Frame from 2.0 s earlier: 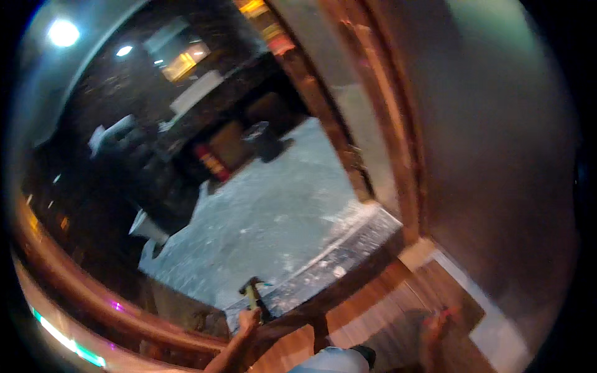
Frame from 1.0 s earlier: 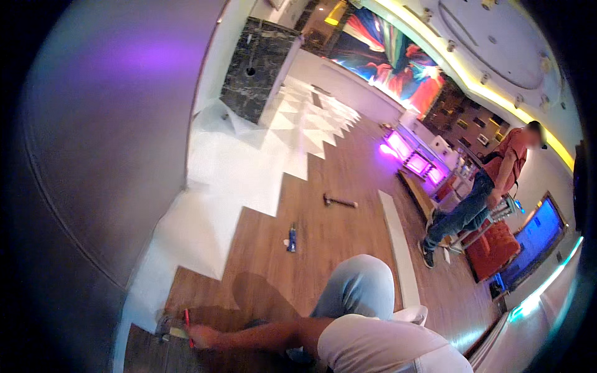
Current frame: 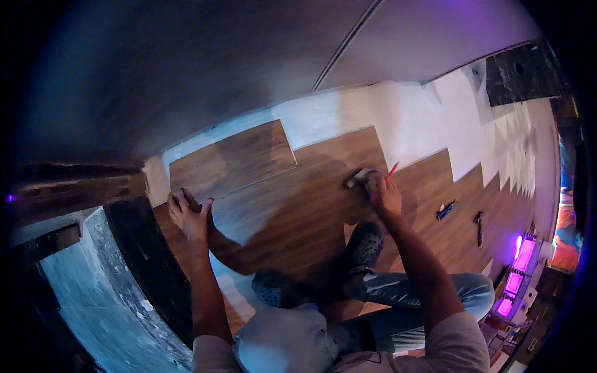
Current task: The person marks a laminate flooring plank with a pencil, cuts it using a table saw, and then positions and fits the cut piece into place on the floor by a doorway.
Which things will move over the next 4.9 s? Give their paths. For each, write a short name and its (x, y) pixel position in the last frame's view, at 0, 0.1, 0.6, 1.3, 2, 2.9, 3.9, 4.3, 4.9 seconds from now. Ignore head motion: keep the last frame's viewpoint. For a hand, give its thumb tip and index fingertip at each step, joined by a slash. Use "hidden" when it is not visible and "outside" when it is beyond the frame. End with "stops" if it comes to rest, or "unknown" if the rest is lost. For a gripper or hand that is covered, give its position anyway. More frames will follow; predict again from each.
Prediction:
claw hammer with yellow wooden handle: (366, 185) (349, 185) stops
red pencil: (391, 173) (370, 163) (295, 130) (301, 119) (300, 111) (293, 115) (295, 112) (295, 111) (310, 111)
short brown laminate plank: (233, 160) (233, 160) (229, 158) (228, 149) (229, 149) (225, 150) (226, 149) (225, 149) (243, 143)
left hand: (208, 201)/(179, 191) (209, 201)/(179, 191) (210, 192)/(182, 182) (206, 181)/(181, 173) (208, 180)/(184, 172) (202, 179)/(181, 174) (207, 181)/(182, 175) (204, 180)/(179, 175) (190, 171)/(181, 166)
right hand: (368, 190)/(374, 175) (354, 179)/(360, 163) (292, 136)/(295, 132) (296, 125)/(299, 126) (297, 131)/(305, 123) (293, 129)/(300, 127) (293, 125)/(299, 125) (290, 130)/(293, 126) (307, 128)/(313, 123)

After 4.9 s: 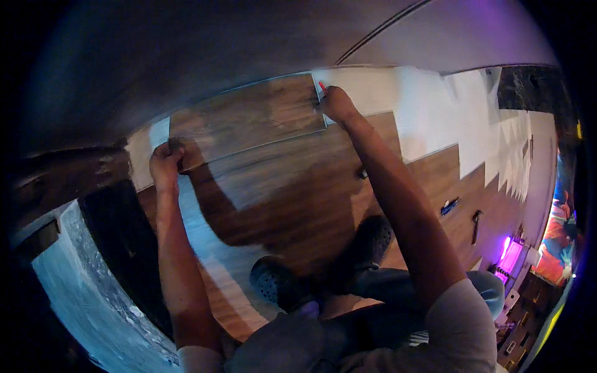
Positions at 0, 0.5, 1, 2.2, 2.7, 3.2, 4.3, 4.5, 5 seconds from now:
red pencil: (323, 88) (353, 90) (336, 85) (320, 77) (323, 77) (323, 79) (280, 87) (281, 88) (276, 86)
short brown laminate plank: (244, 118) (281, 119) (249, 113) (240, 114) (240, 115) (232, 118) (196, 135) stops
left hand: (182, 149)/(171, 143) (209, 146)/(201, 140) (182, 149)/(173, 139) (181, 132)/(165, 134) (182, 133)/(169, 133) (171, 142)/(159, 140) (158, 171)/(139, 169) (157, 170)/(139, 169) (166, 167)/(150, 161)
right hand: (318, 106)/(325, 101) (348, 106)/(352, 105) (324, 100)/(331, 96) (304, 87)/(320, 90) (307, 85)/(321, 90) (301, 89)/(313, 93) (266, 99)/(277, 99) (266, 100)/(277, 100) (266, 102)/(278, 94)

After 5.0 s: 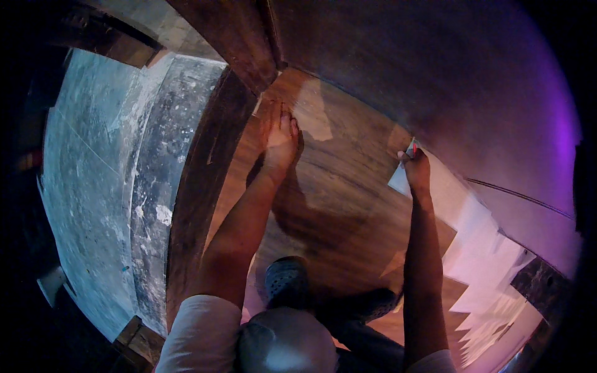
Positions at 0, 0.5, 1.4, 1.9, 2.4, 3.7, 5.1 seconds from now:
red pencil: (415, 149) (418, 144) (421, 146) (417, 144) (417, 143) (401, 175) (320, 82)
right hand: (400, 153)/(410, 155) (408, 141)/(415, 147) (404, 141)/(413, 144) (400, 139)/(407, 143) (400, 139)/(412, 139) (422, 150)/(413, 147) (322, 81)/(324, 79)

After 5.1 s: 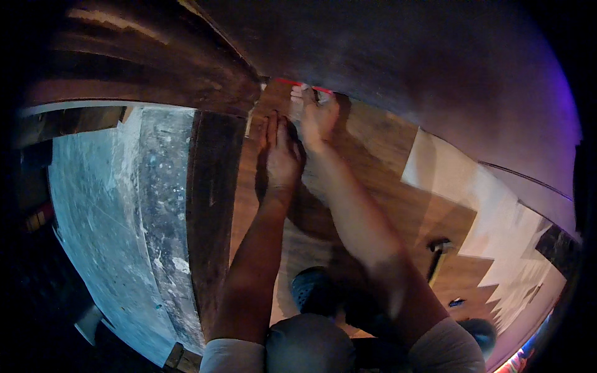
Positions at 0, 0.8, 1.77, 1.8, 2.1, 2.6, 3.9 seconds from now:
red pencil: (306, 87) (416, 127) (368, 108) (367, 106) (378, 112) (391, 116) (286, 99)
left hand: (294, 140)/(283, 115) (285, 139)/(281, 115) (284, 138)/(279, 115) (283, 138)/(278, 115) (283, 137)/(280, 115) (282, 136)/(279, 114) (295, 144)/(283, 123)
right hand: (309, 85)/(310, 81) (420, 129)/(418, 126) (376, 109)/(372, 108) (377, 106)/(372, 105) (390, 113)/(384, 107) (403, 117)/(395, 108) (298, 93)/(286, 94)

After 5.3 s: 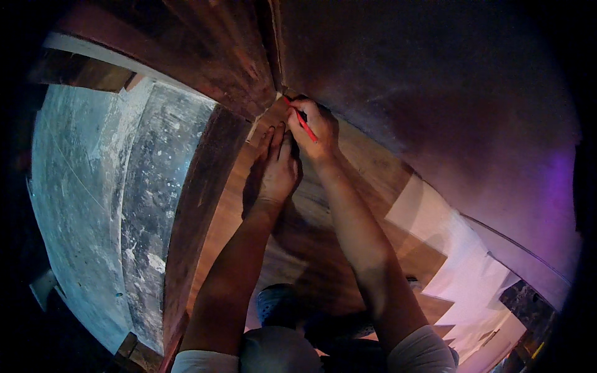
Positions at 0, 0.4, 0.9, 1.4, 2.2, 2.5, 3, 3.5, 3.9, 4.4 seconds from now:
red pencil: (299, 118) (301, 120) (301, 122) (305, 120) (304, 120) (304, 122) (303, 121) (306, 125) (293, 119) (277, 97)
right hand: (293, 112)/(298, 104) (292, 113)/(298, 105) (293, 114)/(299, 105) (295, 110)/(302, 106) (296, 110)/(302, 104) (295, 111)/(302, 105) (295, 112)/(302, 105) (294, 115)/(299, 110) (280, 119)/(283, 114) (280, 114)/(283, 113)

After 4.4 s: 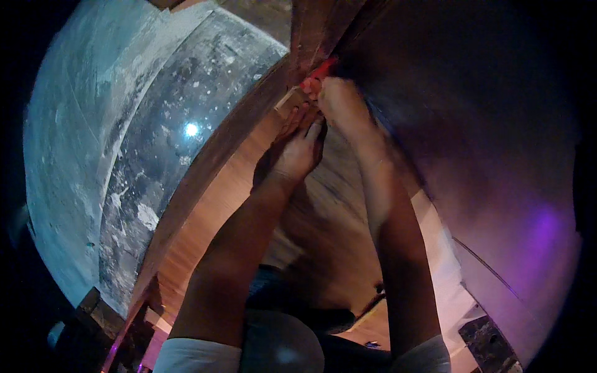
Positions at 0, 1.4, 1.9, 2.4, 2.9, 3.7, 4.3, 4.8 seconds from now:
red pencil: (318, 74) (325, 99) (322, 102) (323, 103) (328, 103) (326, 103) (331, 105) (336, 105)
right hand: (316, 92)/(319, 91) (305, 97)/(310, 89) (304, 98)/(310, 90) (308, 96)/(314, 89) (310, 93)/(318, 88) (310, 94)/(319, 90) (314, 93)/(321, 89) (320, 89)/(328, 86)

